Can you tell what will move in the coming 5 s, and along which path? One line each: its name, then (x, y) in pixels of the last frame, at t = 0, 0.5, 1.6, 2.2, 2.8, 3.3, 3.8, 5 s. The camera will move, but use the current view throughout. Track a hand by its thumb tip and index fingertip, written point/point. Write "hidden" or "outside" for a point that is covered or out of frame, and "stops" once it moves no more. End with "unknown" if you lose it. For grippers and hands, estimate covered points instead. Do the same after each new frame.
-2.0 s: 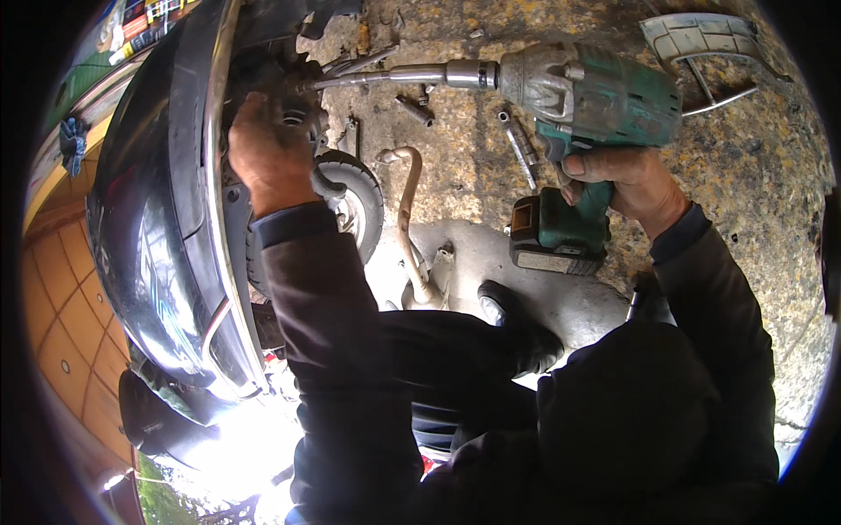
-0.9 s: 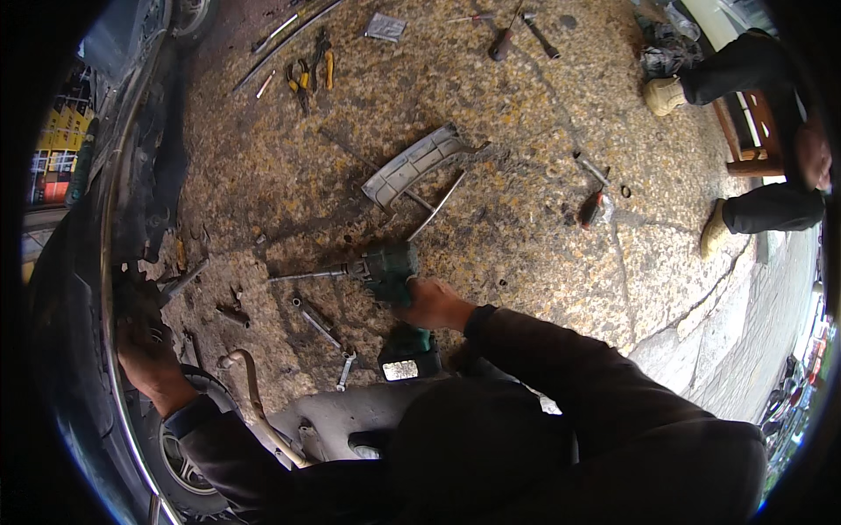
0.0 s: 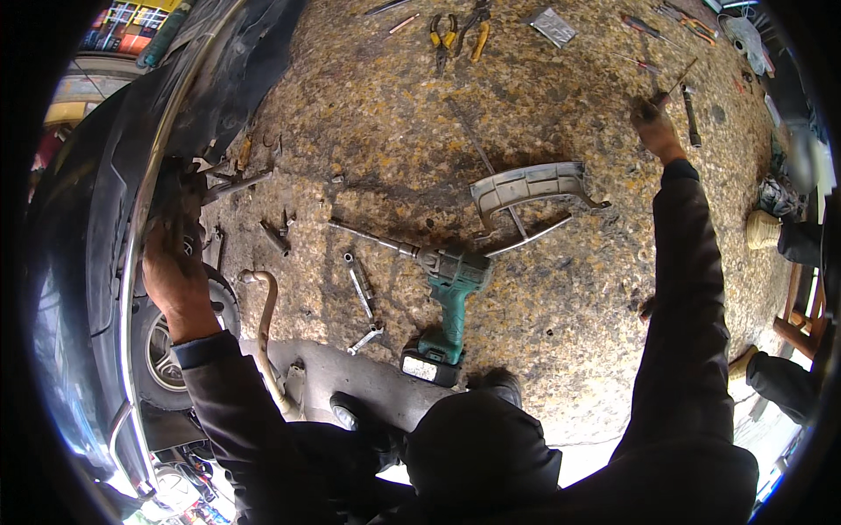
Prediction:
long screwdriver with red and black handle: (665, 94) (579, 244) (561, 332) stops
curved black rubber hose: hidden hidden (163, 256) (169, 280) (179, 276) (183, 265) (182, 269) (166, 295)
left hand: (155, 225)/(159, 209) (158, 217)/(161, 203) (185, 232)/(176, 229) (186, 293)/(180, 297) (190, 295)/(182, 290) (193, 294)/(182, 288) (191, 291)/(182, 287) (190, 293)/(174, 295)
right hand: (632, 119)/(636, 100) (564, 259)/(576, 240) (163, 199)/(176, 198) (145, 223)/(151, 218) (144, 217)/(150, 206) (137, 207)/(143, 191) (141, 217)/(148, 205) (140, 222)/(141, 211)

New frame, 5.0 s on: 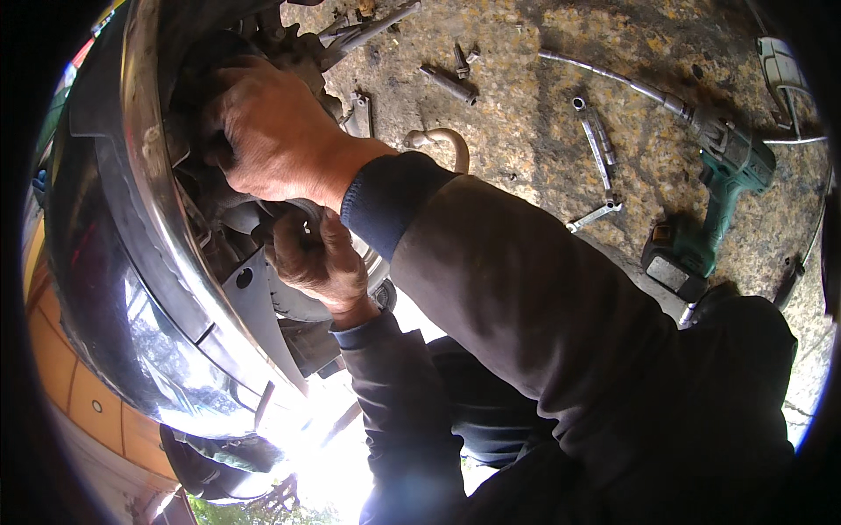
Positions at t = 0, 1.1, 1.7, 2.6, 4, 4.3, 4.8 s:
long screwdriver with red and black handle: (796, 269) (796, 269) (809, 277) (827, 289) (570, 290) (552, 271) (542, 263)
curved black rubber hose: (300, 213) hidden (293, 164) (284, 160) stops
left hand: (334, 206)/(310, 212) (343, 215)/(294, 202) (341, 188)/(313, 193) (323, 183)/(310, 189) (327, 183)/(309, 187) (327, 182)/(308, 187) (319, 182)/(312, 188)
right hand: (215, 147)/(209, 132) (198, 163)/(198, 142) (256, 117)/(260, 85) (799, 331)/(802, 310) (644, 445)/(701, 506) (654, 417)/(707, 466) (646, 419)/(703, 471)

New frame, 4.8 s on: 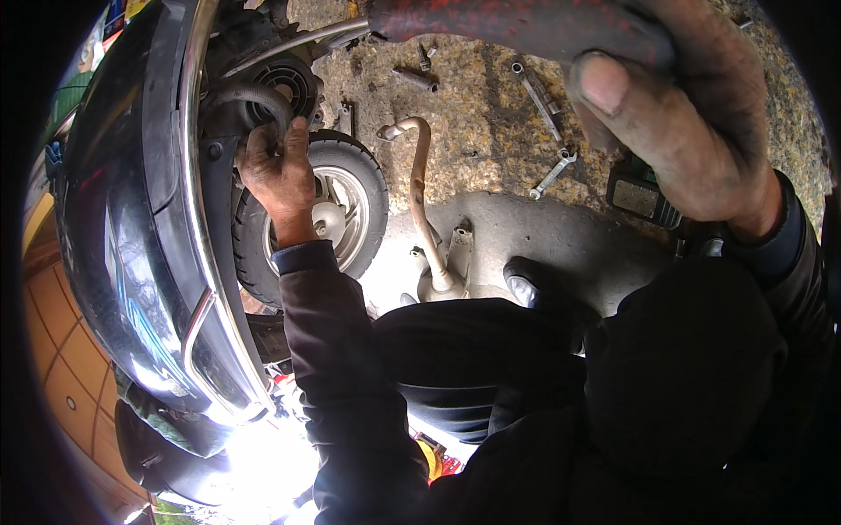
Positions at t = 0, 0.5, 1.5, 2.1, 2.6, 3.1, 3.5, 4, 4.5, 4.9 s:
long screwdriver with red and black handle: (407, 18) (414, 49) (456, 44) (454, 54) (452, 60) (411, 43) (376, 16) (365, 15) outside outside
curved black rubber hose: (269, 98) (269, 97) (270, 97) (271, 97) (269, 100) (268, 101) (271, 99) (327, 64) stops
left hand: (295, 121)/(289, 132) (301, 124)/(285, 133) (296, 120)/(288, 134) (294, 121)/(286, 134) (300, 122)/(287, 129) (300, 122)/(287, 129) (298, 121)/(284, 128) (291, 82)/(288, 94) (276, 31)/(278, 27) (266, 14)/(269, 4)
right hand: (571, 96)/outside (557, 129)/(511, 1) (581, 71)/(524, 52) (576, 101)/(534, 85) (558, 129)/(516, 42) (533, 103)/(467, 3) (547, 102)/outside (548, 116)/outside (607, 46)/outside outside

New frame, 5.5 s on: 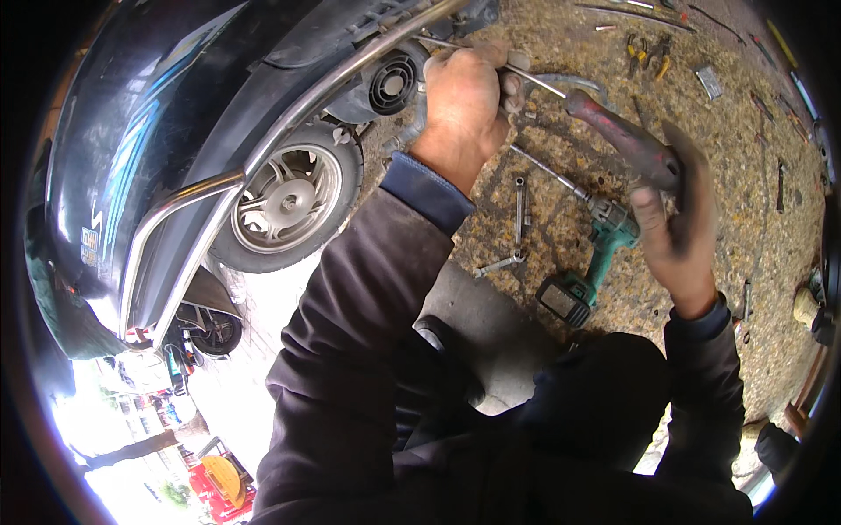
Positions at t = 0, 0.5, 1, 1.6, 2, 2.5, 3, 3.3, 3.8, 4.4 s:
long screwdriver with red and black handle: (583, 106) (575, 113) (572, 97) (559, 84) (568, 101) (652, 314) stops
left hand: (496, 44)/(508, 48) (481, 41)/(489, 47) (474, 36)/(482, 38) (466, 30)/(474, 32) (476, 72)/(508, 87) (487, 181)/(487, 185) (502, 206)/(500, 211) (503, 142)/(496, 136) (511, 141)/(502, 134) (418, 111)/(411, 109)
right hand: (673, 146)/(621, 164) (642, 184)/(647, 135) (620, 154)/(631, 114) (604, 130)/(620, 119) (621, 148)/(625, 122) (659, 332)/(668, 326) (587, 254)/(589, 250) (587, 259)/(589, 249) (590, 267)/(593, 255) (593, 268)/(602, 267)

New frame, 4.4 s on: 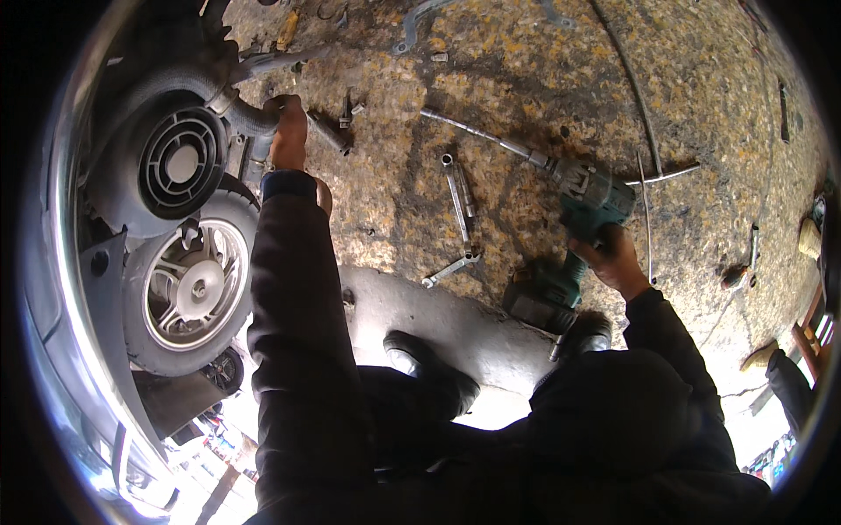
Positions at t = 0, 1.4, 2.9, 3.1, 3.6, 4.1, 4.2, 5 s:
green cordless impact wrench: (590, 205) (593, 203) (632, 242) stops
curved black rubber hose: (242, 114) (242, 114) (263, 76) (271, 72) (272, 77) (275, 51) (273, 43) (282, 68)
left hand: (295, 98)/(288, 96) (343, 103)/(352, 107) (193, 129)/(209, 132) (212, 110)/(221, 111) (235, 93)/(237, 105) (233, 78)/(237, 78) (228, 70)/(233, 67) (209, 80)/(229, 90)
right hand: (570, 245)/(581, 234) (572, 248)/(583, 240) (238, 74)/(240, 46) (236, 74)/(241, 49) (250, 78)/(240, 48) (250, 50)/(257, 16) (241, 49)/(236, 8) (221, 80)/(228, 28)

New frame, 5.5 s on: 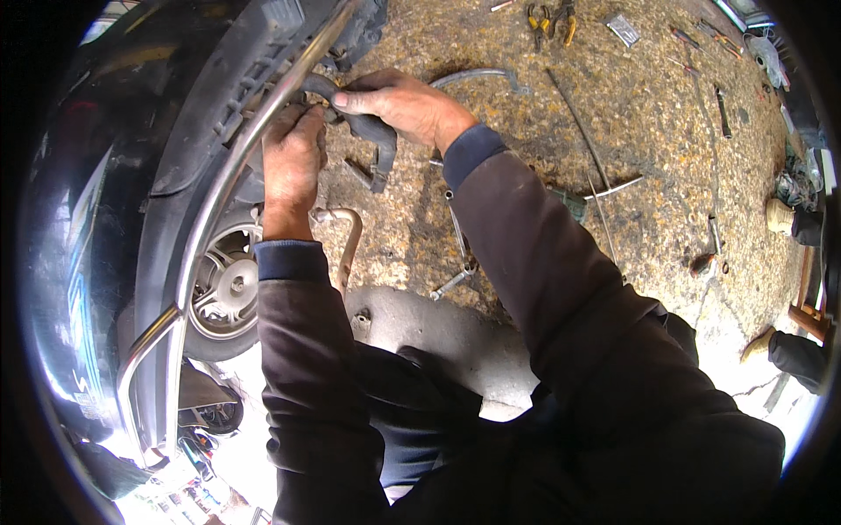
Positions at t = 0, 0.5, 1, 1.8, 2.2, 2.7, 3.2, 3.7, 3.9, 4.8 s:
curved black rubber hose: (357, 118) (353, 121) (351, 122) (351, 124) (352, 125) (355, 125) (356, 116) (313, 76) (300, 78) (305, 85)
left hand: (319, 110)/(325, 113) (338, 102)/(337, 114) (341, 106)/(340, 117) (311, 105)/(321, 113) (307, 113)/(321, 117) (330, 99)/(333, 105) (337, 99)/(337, 105) (323, 157)/(327, 162) (316, 164)/(325, 166) (309, 167)/(317, 167)
right hand: (331, 108)/(338, 104) (346, 123)/(354, 113) (347, 128)/(362, 120) (336, 124)/(351, 124) (339, 119)/(353, 124) (342, 118)/(347, 108) (338, 105)/(343, 95) (304, 89)/(313, 80) (298, 96)/(308, 85) (300, 97)/(309, 86)

